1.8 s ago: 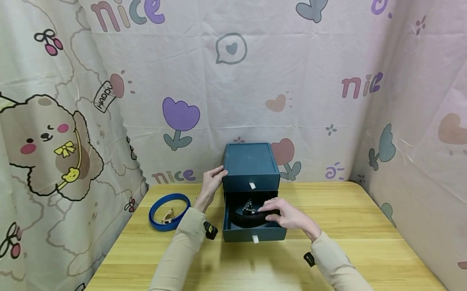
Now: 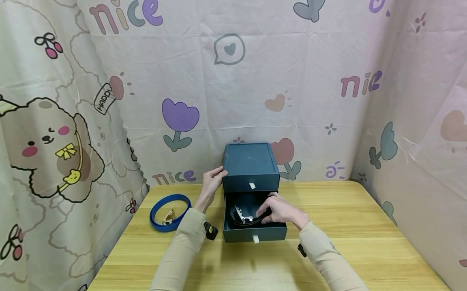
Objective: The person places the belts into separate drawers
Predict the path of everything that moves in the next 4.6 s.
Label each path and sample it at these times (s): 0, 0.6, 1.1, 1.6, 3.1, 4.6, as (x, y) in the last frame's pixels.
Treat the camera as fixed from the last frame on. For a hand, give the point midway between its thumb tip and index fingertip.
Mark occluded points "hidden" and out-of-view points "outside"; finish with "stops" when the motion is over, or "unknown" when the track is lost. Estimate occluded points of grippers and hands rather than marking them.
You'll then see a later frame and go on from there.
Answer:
right hand: (255, 223) (255, 223) (255, 222) (254, 221) (261, 218) (252, 245)

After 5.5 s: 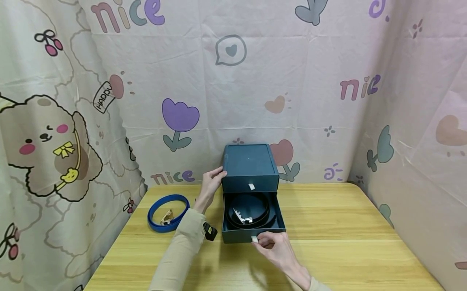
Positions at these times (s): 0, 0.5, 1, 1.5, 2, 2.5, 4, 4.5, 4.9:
teal drawer with white pull tab: (253, 226) (253, 225) (253, 224) (253, 222) (253, 220) (252, 218) (252, 213) stops
right hand: (249, 246) (250, 245) (249, 243) (249, 239) (248, 237) (248, 234) (248, 226) (249, 223) (248, 221)

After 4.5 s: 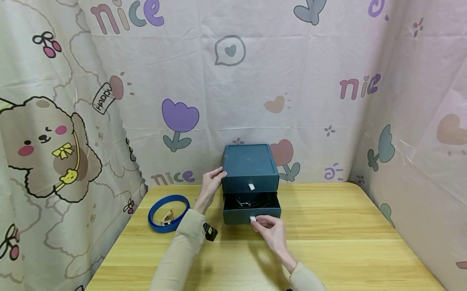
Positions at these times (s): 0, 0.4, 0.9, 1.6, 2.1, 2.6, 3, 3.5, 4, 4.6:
teal drawer with white pull tab: (252, 212) (252, 210) (251, 208) (251, 206) (251, 205) (250, 203) stops
right hand: (249, 224) (247, 222) (247, 219) (246, 216) (246, 212) (246, 210) (245, 208) stops

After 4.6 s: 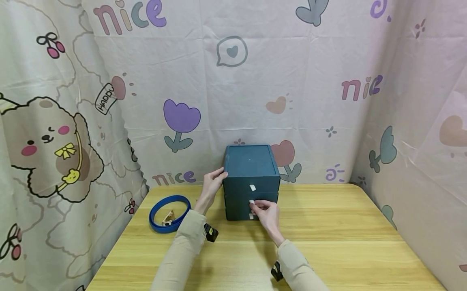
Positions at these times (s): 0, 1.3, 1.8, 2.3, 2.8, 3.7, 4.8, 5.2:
left hand: (220, 171) (220, 171) (217, 169) (212, 176) (220, 194) (244, 216) (249, 220) (249, 220)
right hand: (247, 206) (248, 204) (256, 191) (272, 169) stops

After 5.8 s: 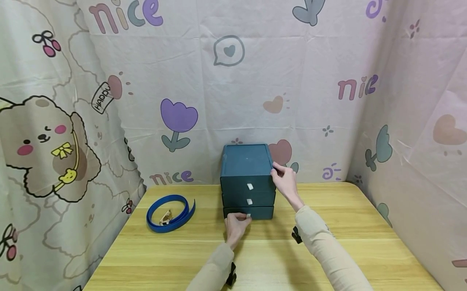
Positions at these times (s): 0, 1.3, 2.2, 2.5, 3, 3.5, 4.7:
teal drawer with white pull tab: (249, 213) (249, 217) (250, 220) (250, 221) (251, 222) (251, 223) (251, 227)
left hand: (246, 221) (246, 229) (247, 234) (247, 237) (248, 240) (247, 244) (249, 251)

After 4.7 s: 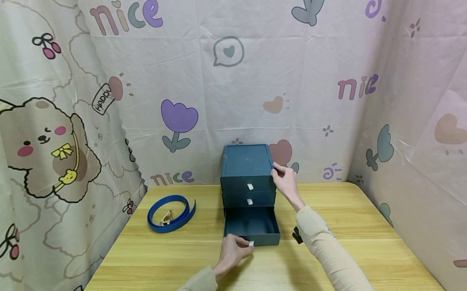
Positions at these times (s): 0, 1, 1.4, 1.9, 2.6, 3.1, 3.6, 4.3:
left hand: (248, 252) (250, 258) (251, 260) (251, 261) (245, 256) (216, 227) (191, 210) (185, 213)

